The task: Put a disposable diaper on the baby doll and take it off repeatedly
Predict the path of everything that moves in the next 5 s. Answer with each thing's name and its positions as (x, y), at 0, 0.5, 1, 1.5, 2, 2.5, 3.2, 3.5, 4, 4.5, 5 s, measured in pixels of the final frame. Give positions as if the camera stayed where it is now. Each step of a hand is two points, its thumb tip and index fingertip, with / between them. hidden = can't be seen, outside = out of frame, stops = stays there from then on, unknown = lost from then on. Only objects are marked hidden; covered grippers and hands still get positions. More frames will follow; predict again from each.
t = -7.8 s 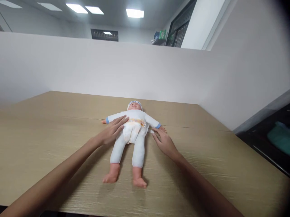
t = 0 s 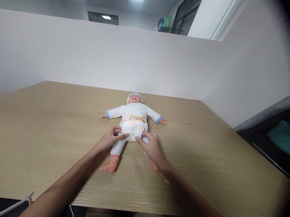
baby doll in white outfit: (134, 119) (134, 119) (134, 119) (134, 119) (134, 119) (134, 119) (135, 119) (134, 120) (144, 148) outside outside
white disposable diaper: (134, 128) (133, 127) (134, 128) (133, 128) (134, 127) (134, 128) (134, 128) (134, 129) (149, 162) outside outside
left hand: (129, 132)/(123, 129) (128, 131)/(126, 131) (130, 134)/(127, 133) (126, 129)/(129, 129) (127, 129)/(127, 130) (125, 129)/(123, 129) (116, 114)/(115, 114) (122, 112)/(117, 107) (117, 139)/(116, 132) unknown
right hand: (137, 136)/(139, 138) (137, 136)/(139, 138) (137, 136)/(139, 138) (139, 134)/(139, 137) (139, 134)/(142, 137) (141, 137)/(143, 136) (156, 118)/(156, 116) (150, 117)/(151, 113) (160, 127)/(155, 121) outside outside

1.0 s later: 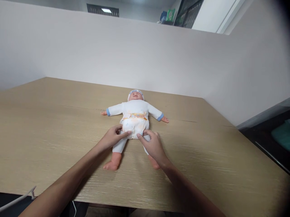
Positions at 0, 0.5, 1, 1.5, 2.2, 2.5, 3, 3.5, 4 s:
baby doll in white outfit: (135, 116) (135, 116) (135, 116) (135, 116) (136, 117) (136, 117) (146, 146) outside outside
white disposable diaper: (135, 125) (135, 125) (135, 125) (135, 125) (136, 126) (135, 126) (150, 159) outside outside
left hand: (131, 132)/(129, 131) (128, 127)/(130, 127) (128, 126)/(128, 127) (127, 127)/(124, 127) (117, 111)/(116, 112) (123, 110)/(118, 104) (118, 137)/(118, 129) unknown
right hand: (139, 133)/(140, 135) (140, 132)/(140, 134) (140, 132)/(144, 135) (143, 135)/(144, 134) (158, 116)/(158, 114) (152, 114)/(152, 111) (162, 125)/(158, 118) outside outside

